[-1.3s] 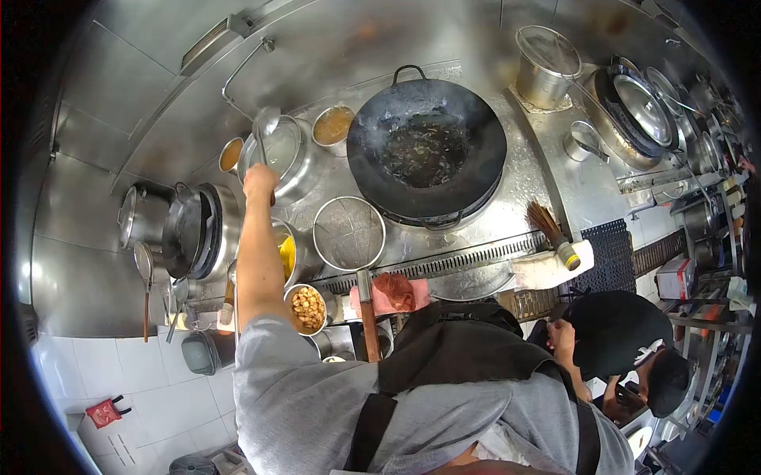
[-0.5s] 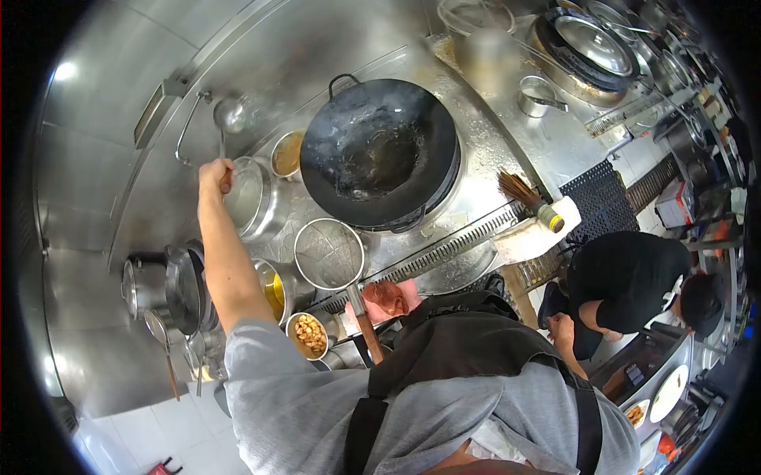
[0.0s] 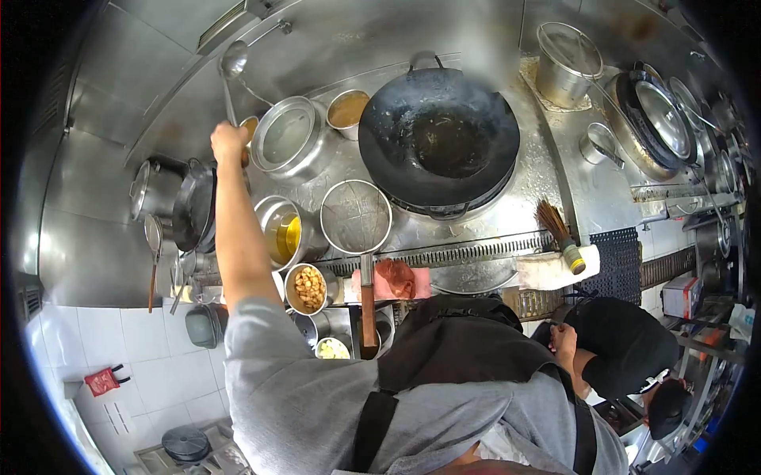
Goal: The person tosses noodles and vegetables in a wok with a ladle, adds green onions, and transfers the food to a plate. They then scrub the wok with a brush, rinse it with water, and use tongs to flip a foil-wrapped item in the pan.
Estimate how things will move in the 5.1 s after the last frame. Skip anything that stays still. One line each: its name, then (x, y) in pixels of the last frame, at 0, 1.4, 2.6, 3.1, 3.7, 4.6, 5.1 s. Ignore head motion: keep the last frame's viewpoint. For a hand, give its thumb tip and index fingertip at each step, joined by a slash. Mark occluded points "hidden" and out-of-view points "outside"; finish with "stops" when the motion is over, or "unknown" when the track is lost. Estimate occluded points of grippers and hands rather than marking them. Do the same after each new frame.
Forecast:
steel ladle with wooden handle: (230, 104) (285, 165) (488, 197) stops
left hand: (239, 132)/(232, 132) (287, 223)/(278, 205) (549, 305)/(555, 299) (539, 325)/(547, 322) (578, 349)/(583, 347) (535, 291)/(542, 268) (532, 289)/(536, 266)
right hand: (554, 327)/(554, 332) (563, 319)/(563, 325) (540, 397)/(539, 398) (534, 400)/(532, 401) (514, 438)/(513, 436) (534, 438)/(531, 439) (531, 441)/(529, 441)

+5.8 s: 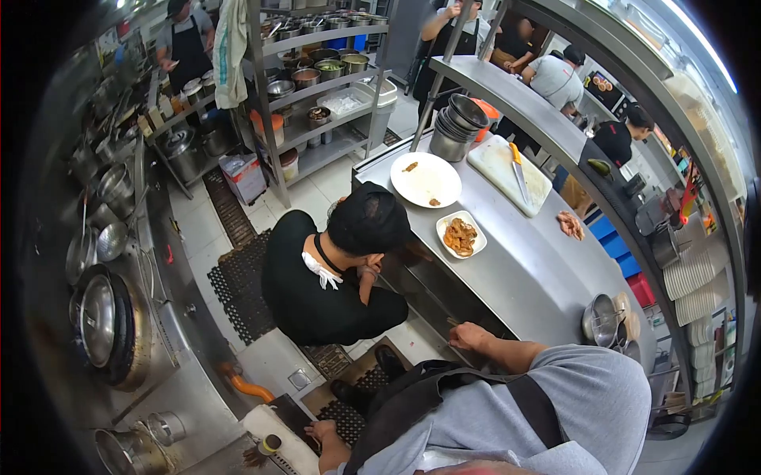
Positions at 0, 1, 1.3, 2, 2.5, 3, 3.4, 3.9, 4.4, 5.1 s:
left hand: (331, 423)/(312, 425) (359, 420)/(355, 420) (358, 455)/(349, 452) outside outside outside outside (377, 454)/(363, 449) (382, 416)/(378, 413) (265, 400)/(260, 396)
right hand: (451, 344)/(452, 339) (442, 333)/(437, 333) (425, 330)/(422, 329) (409, 396)/(404, 392) (402, 387)/(398, 382) (398, 388)/(395, 384) (397, 391)/(393, 387) (415, 364)/(408, 361) (370, 362)/(362, 360) (302, 327)/(295, 325)

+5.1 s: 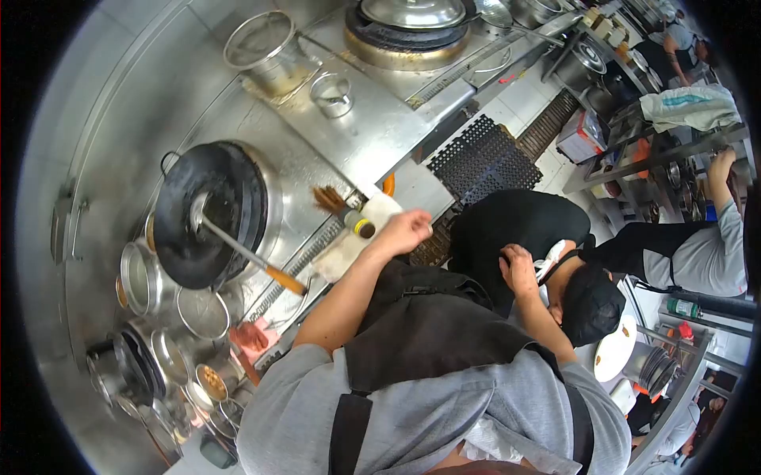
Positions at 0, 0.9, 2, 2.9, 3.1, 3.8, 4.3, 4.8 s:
metal tongs: hidden hidden (525, 40) (564, 16) (567, 24) (524, 3) (516, 6) (528, 18)
left hand: (426, 230)/(425, 221) (406, 66)/(399, 66) (524, 43)/(526, 46) (565, 36)/(560, 31) (569, 33)/(564, 28) (532, 8)/(531, 9) outside outside
right hand: (503, 260)/(503, 252) (536, 244)/(537, 239) (588, 126)/(589, 129) (573, 23)/(569, 26) (572, 26)/(570, 30) (536, 11)/(534, 19) (529, 14)/(527, 22) (538, 23)/(538, 29)

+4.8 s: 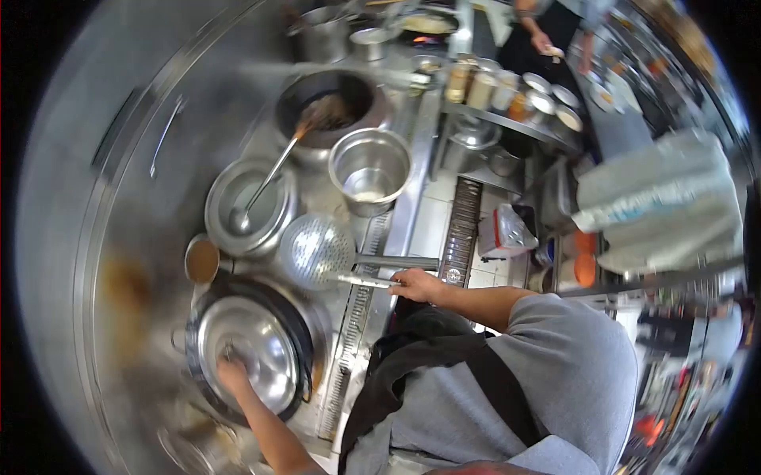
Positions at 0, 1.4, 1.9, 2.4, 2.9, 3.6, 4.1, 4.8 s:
metal tongs: (371, 281) (261, 365) (258, 364) (241, 361) (232, 352) (222, 339) (215, 345) (210, 339)
round steel wok lid: (247, 354) (296, 473) stops
foil-wrapped packet: hidden (240, 370) (239, 374) (232, 375) (227, 369) (222, 358) stops
left hand: (233, 359)/(223, 355) outside outside outside stops
right hand: (389, 292)/(393, 281) (275, 354)/(264, 350) (269, 352)/(265, 351) (253, 347)/(249, 343) (246, 335)/(239, 332) (236, 319)/(230, 313) (224, 325)/(217, 323) (221, 323)/(216, 319)

